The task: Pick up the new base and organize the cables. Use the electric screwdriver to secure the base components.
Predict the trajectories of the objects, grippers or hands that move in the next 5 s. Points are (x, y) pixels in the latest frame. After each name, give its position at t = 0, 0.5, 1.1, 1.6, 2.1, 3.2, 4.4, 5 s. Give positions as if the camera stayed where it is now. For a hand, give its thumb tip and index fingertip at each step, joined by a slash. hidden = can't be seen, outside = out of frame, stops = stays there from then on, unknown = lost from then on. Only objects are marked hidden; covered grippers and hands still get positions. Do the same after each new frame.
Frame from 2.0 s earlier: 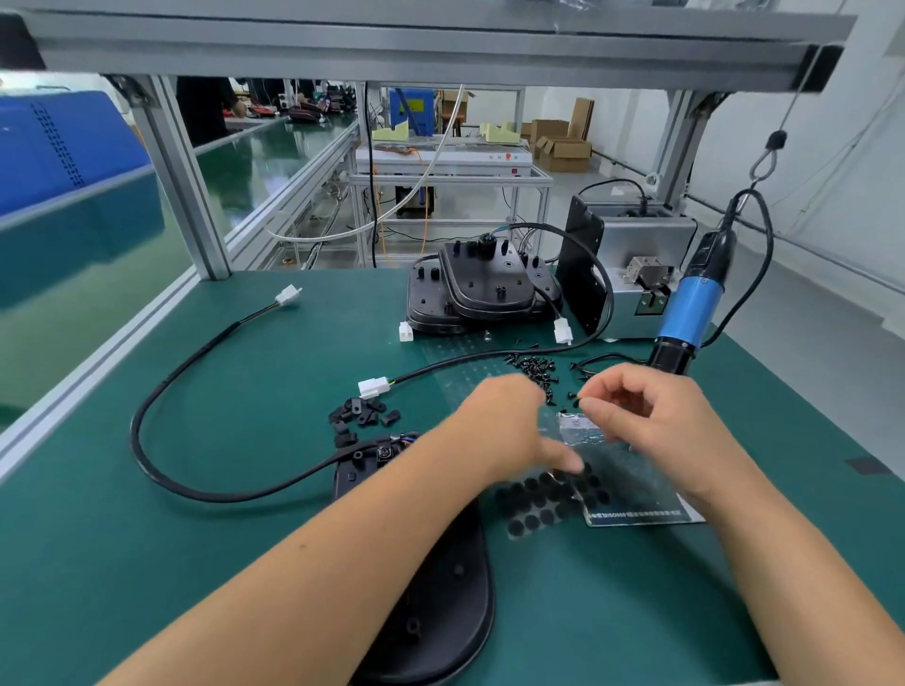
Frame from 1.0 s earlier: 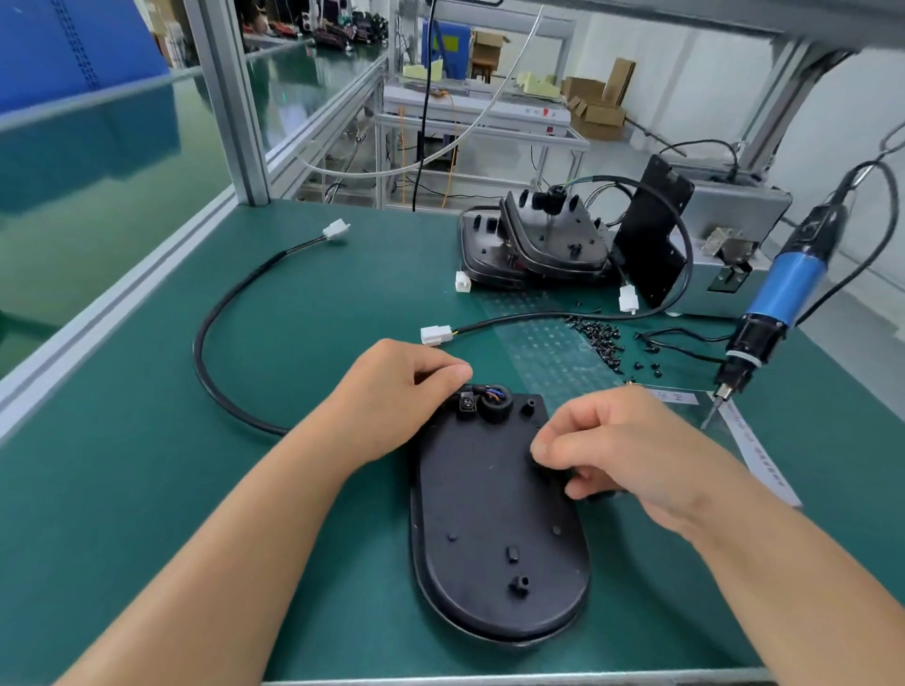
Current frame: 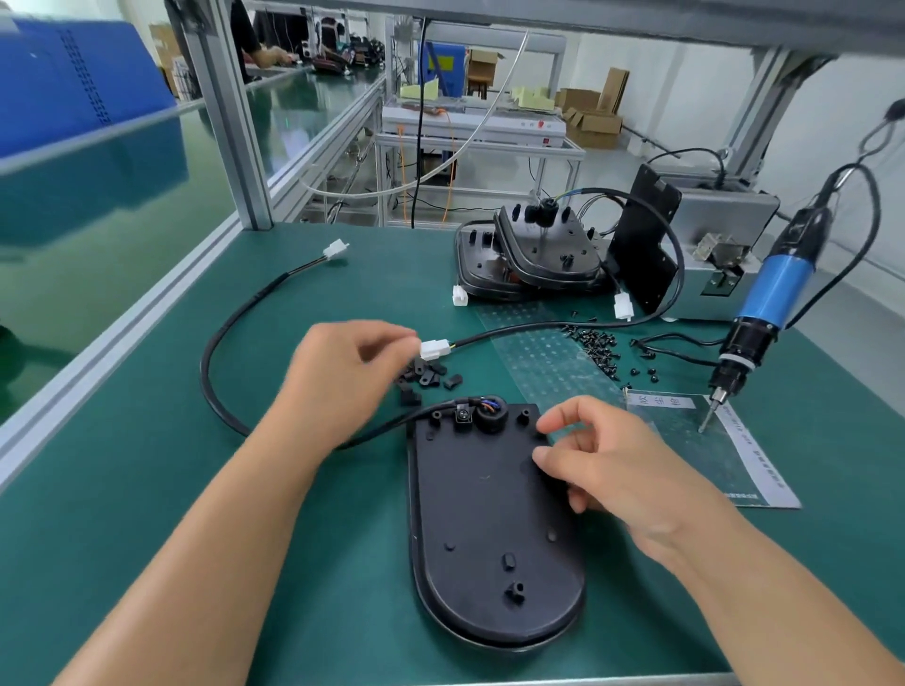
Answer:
black oval base with cable: (495, 523) (496, 524) (501, 555) (485, 513) (476, 466) outside outside hidden
left hand: (412, 338)/(420, 334) (223, 320)/(222, 317) (570, 439)/(631, 449) (490, 388)/(473, 378) (418, 441)/(411, 444) outside outside (438, 270)/(430, 268)
right hand: (532, 451)/(534, 430) (531, 434)/(539, 430) (590, 306)/(545, 363) (531, 458)/(525, 451) (519, 409)/(516, 388) (185, 368)/(167, 356) (201, 376)/(173, 372) (548, 300)/(529, 290)

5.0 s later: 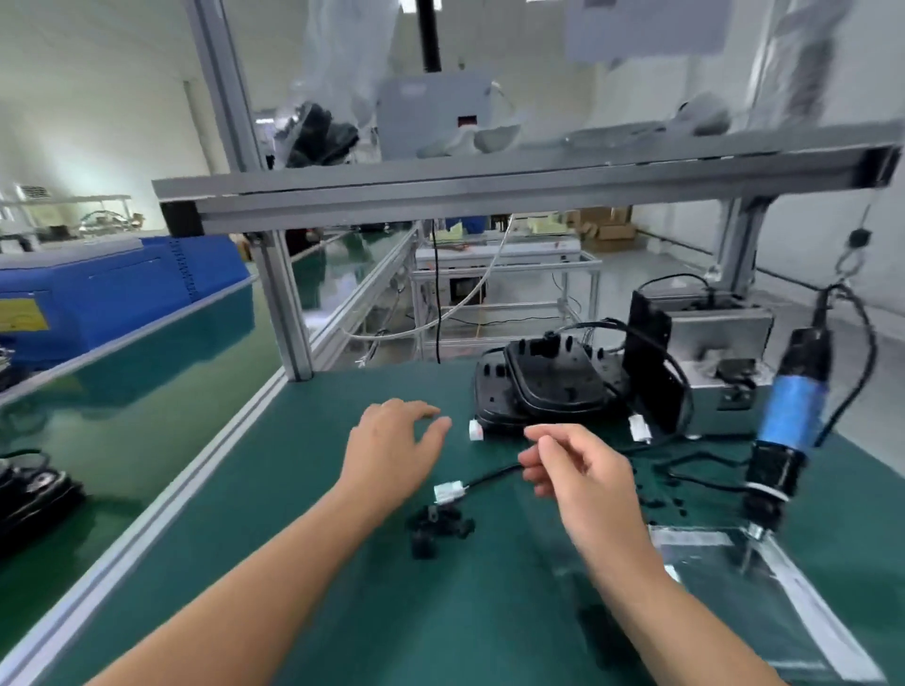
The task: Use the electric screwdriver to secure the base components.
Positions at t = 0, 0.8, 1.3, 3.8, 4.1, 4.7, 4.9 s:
black oval base with cable: (556, 375) (557, 356) (466, 612) hidden (442, 639) (488, 667) (488, 667)
left hand: (443, 417)/(438, 413) (532, 335)/(518, 358) (434, 570)/(397, 603) unknown
right hand: (543, 442)/(522, 435) (613, 436)/(596, 423) (644, 451)/(584, 467) unknown

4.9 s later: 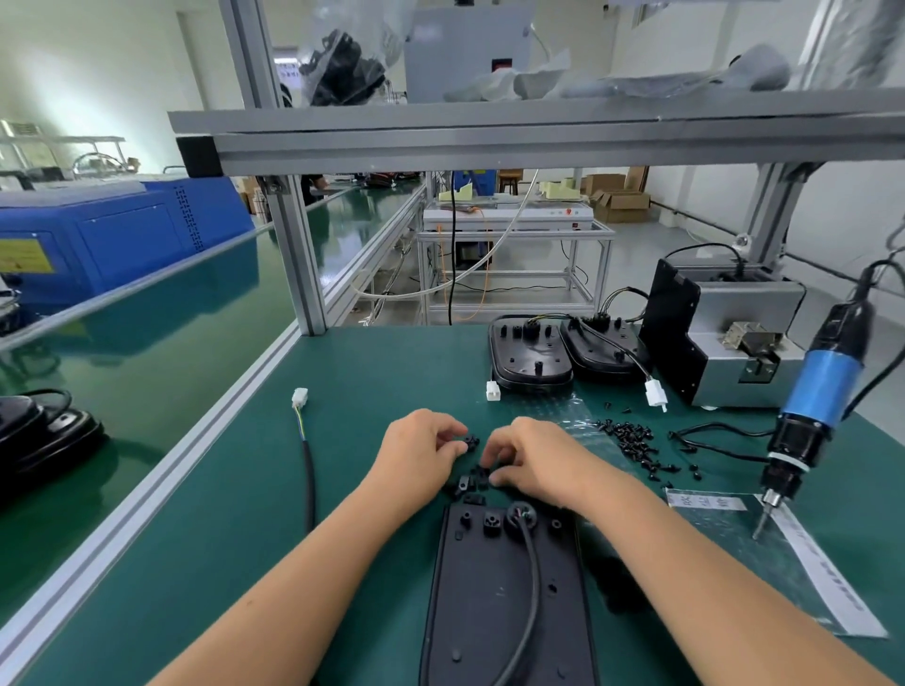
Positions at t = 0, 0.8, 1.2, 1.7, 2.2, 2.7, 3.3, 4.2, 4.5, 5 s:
black oval base with cable: (506, 605) (506, 605) (506, 605) (510, 619) (511, 625) (512, 625) (539, 652) (538, 651) (562, 656) (562, 656)
small black cable clamp: hidden hidden (482, 434) (479, 458) (487, 499) (492, 514) (490, 535) (490, 538) (493, 538) hidden
left hand: (462, 439)/(467, 427) (458, 463)/(464, 465) (489, 446)/(493, 423) (473, 455)/(483, 451) (485, 493)/(490, 486) (482, 506)/(495, 507) (480, 528)/(483, 514) (483, 525)/(500, 517) (486, 512)/(502, 493) (648, 469)/(672, 473)
right hand: (487, 480)/(478, 466) (486, 490)/(480, 481) (484, 441)/(491, 436) (516, 528)/(500, 522) (501, 507)/(504, 512) (501, 501)/(499, 512) (492, 512)/(500, 515) (496, 511)/(491, 520) (528, 463)/(517, 478) (893, 433)/(877, 430)

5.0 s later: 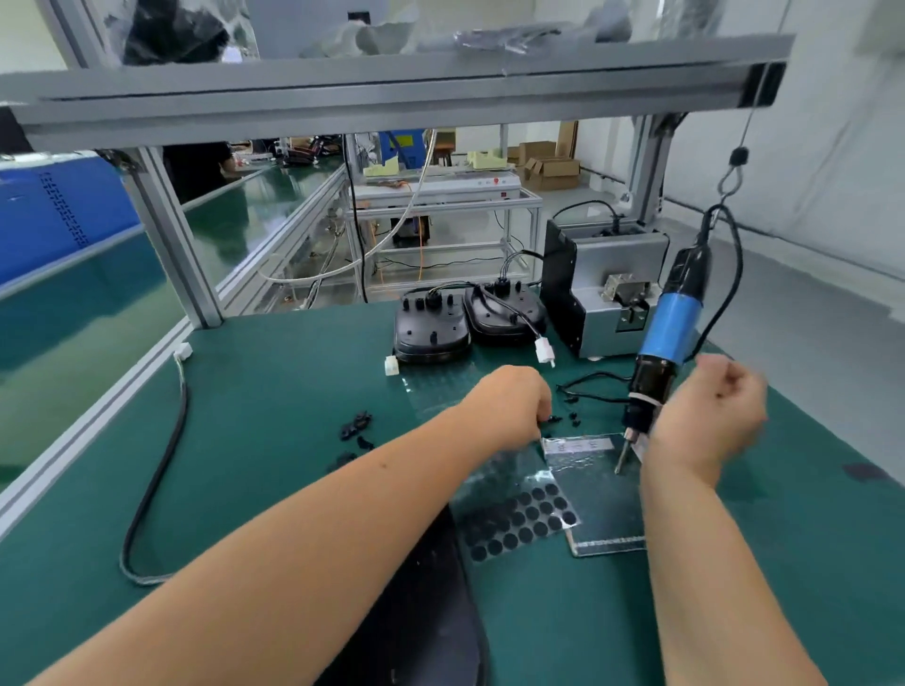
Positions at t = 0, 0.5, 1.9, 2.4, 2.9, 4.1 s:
black oval base with cable: (424, 608) (424, 608) (424, 608) (424, 608) (388, 608) (387, 602)
blue and black electric screwdriver: (670, 328) (659, 329) hidden hidden (492, 287) (178, 348)
small black screw: hidden hidden (355, 441) (362, 459) (367, 482) hidden
left hand: (528, 423)/(549, 423) (520, 412)/(526, 424) (361, 452)/(385, 436) (359, 470)/(394, 453) (359, 490)/(356, 499) (354, 492)/(340, 510)
right hand: (718, 362)/(705, 362) (646, 333)/(631, 352) unknown

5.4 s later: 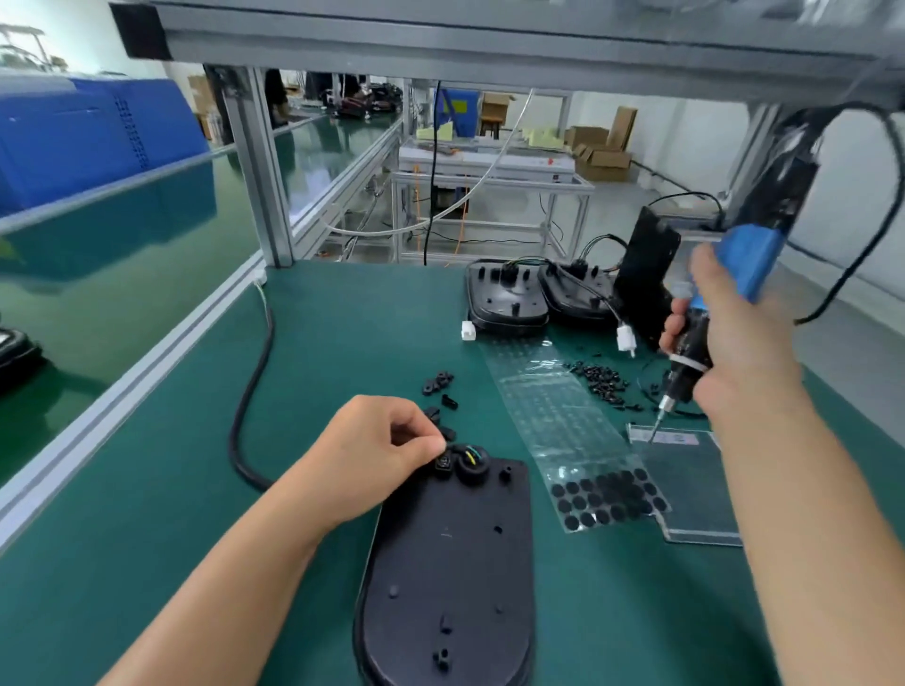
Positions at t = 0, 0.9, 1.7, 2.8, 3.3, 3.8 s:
black oval base with cable: (450, 569) (482, 566) stops
blue and black electric screwdriver: (741, 266) (786, 352) stops
clear sheet of black round stickers: (568, 436) (568, 436) (574, 398) (580, 385) (583, 389) (601, 422)
left hand: (440, 437)/(440, 447) (567, 424)/(538, 428) (618, 477)/(589, 443) (605, 441)/(579, 442) (613, 453)/(579, 452) (610, 458)/(577, 454)
right hand: (695, 240)/(694, 264) (719, 347)/(732, 311) (609, 467)/(596, 444) (598, 440)/(601, 438) (602, 449)/(604, 429) (606, 444)/(604, 439)

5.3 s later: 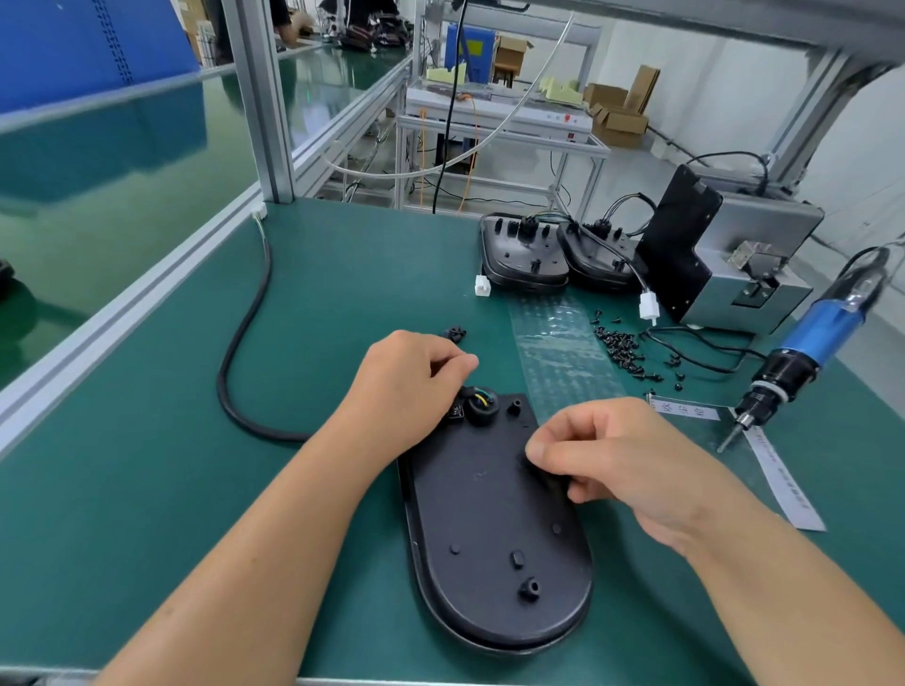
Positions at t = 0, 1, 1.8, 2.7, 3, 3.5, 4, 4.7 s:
black oval base with cable: (495, 521) (495, 519) (497, 525) (489, 513) (483, 515) (486, 516) (359, 370) (348, 341)
small black cable clamp: hidden hidden (457, 413) hidden hidden (441, 419) (347, 277) (338, 257)
left hand: (466, 349)/(456, 380) (466, 348)/(462, 370) (255, 217)/(268, 170) (467, 388)/(468, 367) (477, 394)/(500, 380) (434, 424)/(405, 442) (375, 421)/(350, 344) (348, 390)/(338, 326)
right hand: (520, 454)/(526, 461) (513, 446)/(529, 410) (530, 430)/(537, 423) (531, 442)/(528, 440) (531, 439)/(526, 420) (537, 441)/(538, 417) (442, 327)/(437, 320) (415, 321)/(417, 317)

